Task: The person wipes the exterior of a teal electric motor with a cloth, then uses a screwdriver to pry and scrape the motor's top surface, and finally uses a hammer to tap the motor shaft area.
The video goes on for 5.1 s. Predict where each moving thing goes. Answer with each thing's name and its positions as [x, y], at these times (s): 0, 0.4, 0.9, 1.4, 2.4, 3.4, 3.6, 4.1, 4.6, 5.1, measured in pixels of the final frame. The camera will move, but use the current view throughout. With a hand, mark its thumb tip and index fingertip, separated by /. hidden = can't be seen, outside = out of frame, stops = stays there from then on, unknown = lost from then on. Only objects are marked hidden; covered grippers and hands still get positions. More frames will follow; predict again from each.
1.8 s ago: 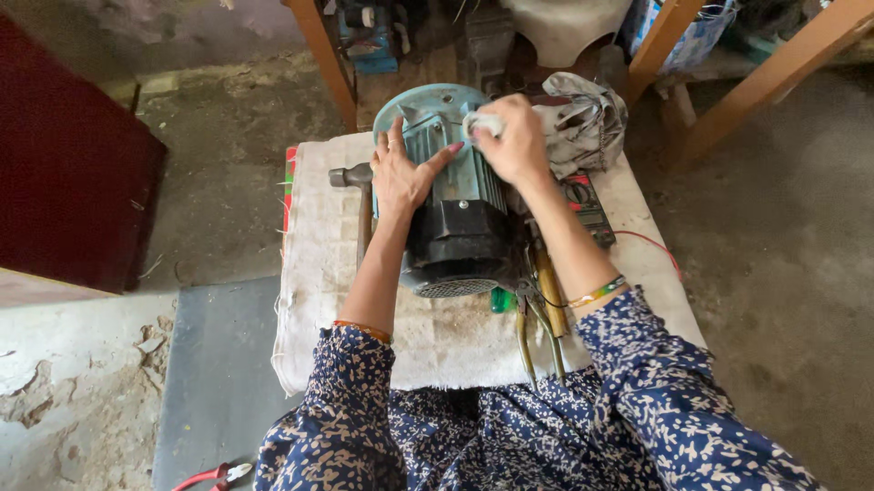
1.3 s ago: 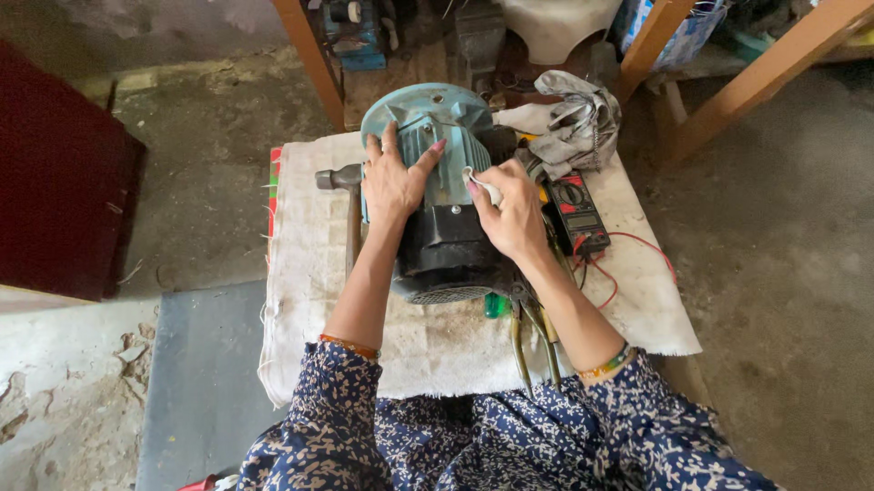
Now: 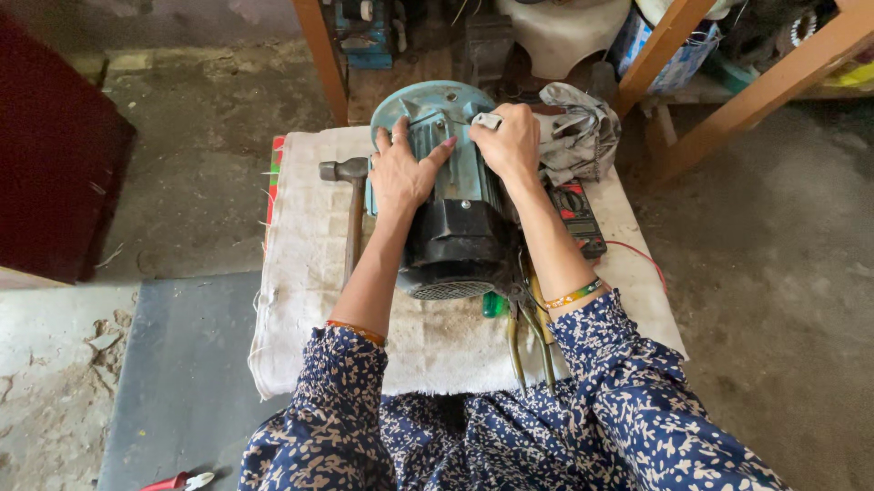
small white cloth: [486, 123] [487, 123] [494, 170] [486, 139] [495, 168] [505, 167] [503, 135] [500, 168] [500, 136] [497, 136]
right hand: [474, 124]/[486, 123] [472, 123]/[485, 127] [475, 162]/[491, 174] [469, 135]/[486, 142] [478, 164]/[493, 174] [492, 167]/[500, 173] [487, 130]/[499, 139] [489, 161]/[505, 174] [481, 128]/[498, 140] [480, 130]/[498, 141]

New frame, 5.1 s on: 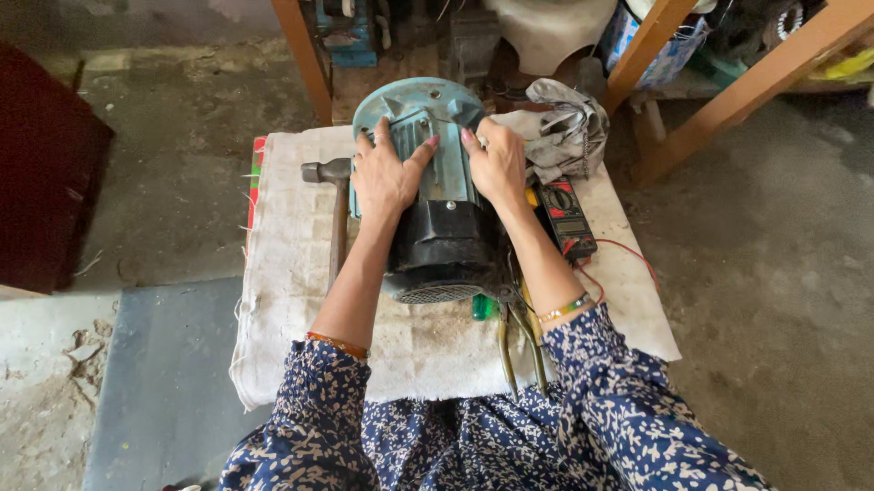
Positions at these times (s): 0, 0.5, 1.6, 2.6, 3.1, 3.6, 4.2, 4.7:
small white cloth: [479, 139] [489, 181] [480, 131] [543, 106] hidden hidden hidden hidden
left hand: [436, 142]/[379, 118] [444, 146]/[361, 126] [441, 145]/[362, 129] [440, 147]/[363, 133] [437, 155]/[356, 136] [411, 218]/[366, 205] [388, 229]/[368, 216] [377, 225]/[370, 213]
right hand: [461, 133]/[480, 144] [477, 177]/[489, 190] [471, 129]/[481, 133] [535, 101]/[562, 83] [373, 107]/[411, 99] [373, 107]/[412, 99] [390, 105]/[414, 91] [389, 108]/[419, 91]

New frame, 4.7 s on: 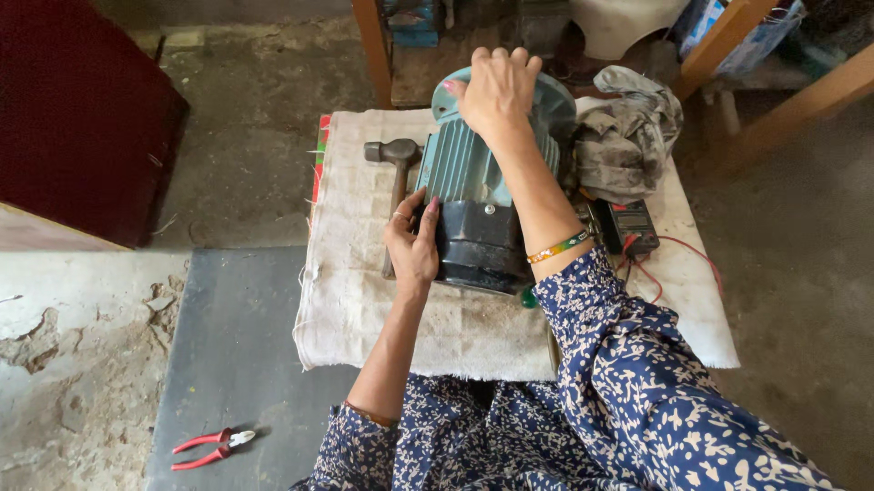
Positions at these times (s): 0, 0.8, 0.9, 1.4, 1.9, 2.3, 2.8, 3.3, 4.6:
teal electric motor: [486, 181] [494, 182] [493, 180] [505, 181] [489, 182] [478, 185] [447, 189] [453, 200] [473, 200]
left hand: [433, 206]/[425, 193] [517, 215]/[457, 179] [529, 222]/[455, 179] [536, 168]/[439, 121] [497, 157]/[434, 134] [468, 160]/[421, 126] [405, 154]/[409, 135] [439, 166]/[446, 127] [343, 243]/[375, 207]
right hand: [451, 86]/[483, 69] [467, 93]/[496, 71] [465, 90]/[493, 72] [503, 87]/[521, 86] [472, 91]/[500, 87] [456, 89]/[497, 81] [421, 89]/[453, 71] [482, 102]/[508, 105] [556, 141]/[554, 153]

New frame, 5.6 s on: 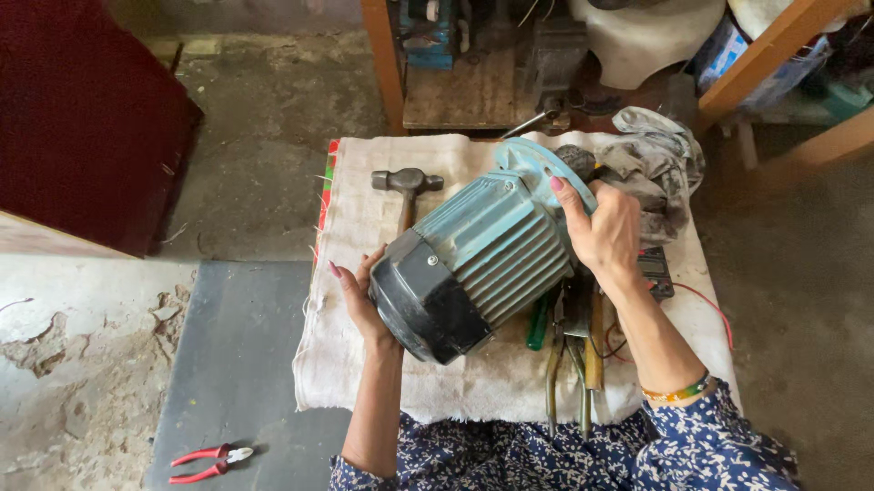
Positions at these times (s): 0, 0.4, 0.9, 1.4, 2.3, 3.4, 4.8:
teal electric motor: [478, 251] [479, 233] [463, 201] [466, 198] [457, 195] [450, 190] [445, 191]
left hand: [332, 269]/[383, 249] [332, 218]/[380, 215] [338, 187]/[348, 170] [353, 200]/[367, 184] [395, 149]/[387, 144] [489, 159]/[429, 124] [492, 135]/[431, 131]
right hand: [556, 180]/[576, 205] [543, 145]/[578, 172] [501, 101]/[543, 120] [559, 151]/[558, 163] [542, 157]/[558, 177] [535, 145]/[562, 165] [577, 180]/[583, 163]

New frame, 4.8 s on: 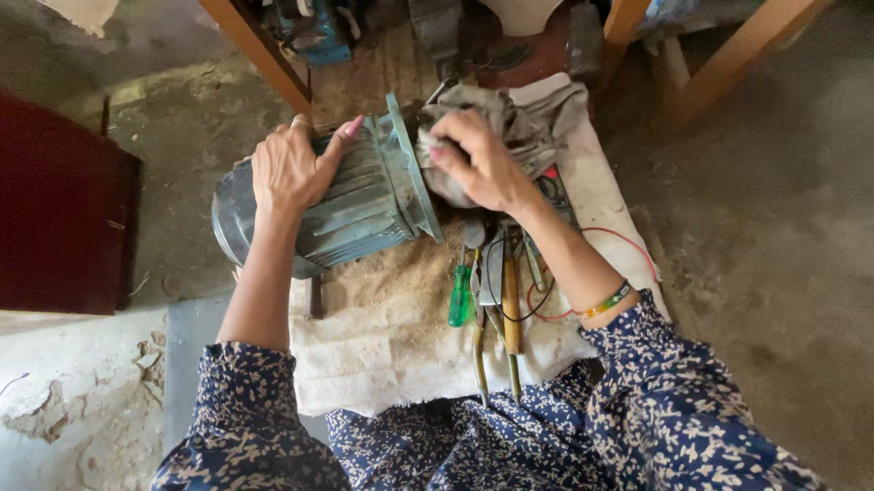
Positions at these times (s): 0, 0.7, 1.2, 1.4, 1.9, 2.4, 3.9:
large stained grey rag: [505, 132] [504, 139] [518, 119] [523, 103] [510, 134] [515, 149] [457, 173]
right hand: [448, 153]/[448, 134] [434, 167]/[434, 149] [528, 73]/[538, 67] [515, 80]/[534, 71] [431, 210]/[424, 163] [440, 160]/[424, 150] [397, 179]/[389, 164]

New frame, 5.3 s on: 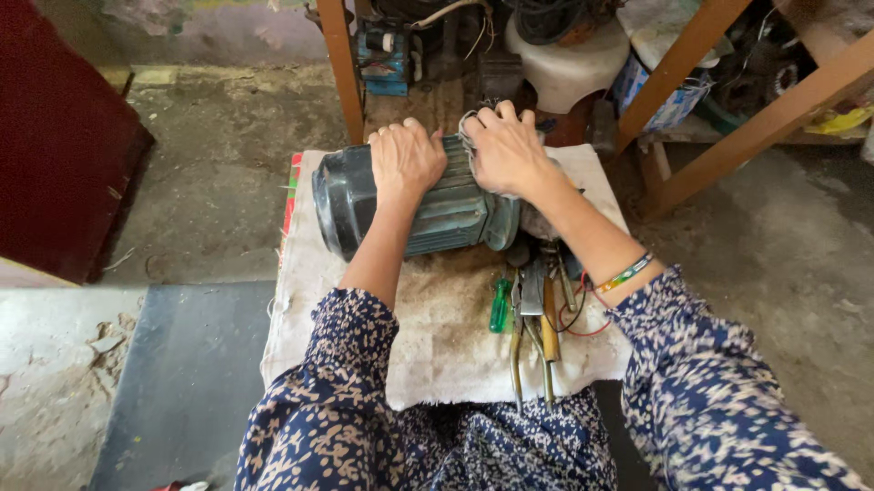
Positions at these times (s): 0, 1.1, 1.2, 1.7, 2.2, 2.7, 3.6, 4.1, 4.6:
large stained grey rag: [526, 184] [533, 171] [558, 146] [537, 187] [548, 199] [546, 210] [551, 231] [545, 243] [518, 161]
right hand: [480, 152]/[470, 130] [523, 137]/[527, 114] [552, 100]/[553, 79] [481, 171]/[481, 166] [472, 153]/[475, 143] [468, 151]/[465, 140] [492, 257]/[492, 250] [501, 265]/[494, 263] [488, 103]/[483, 96]

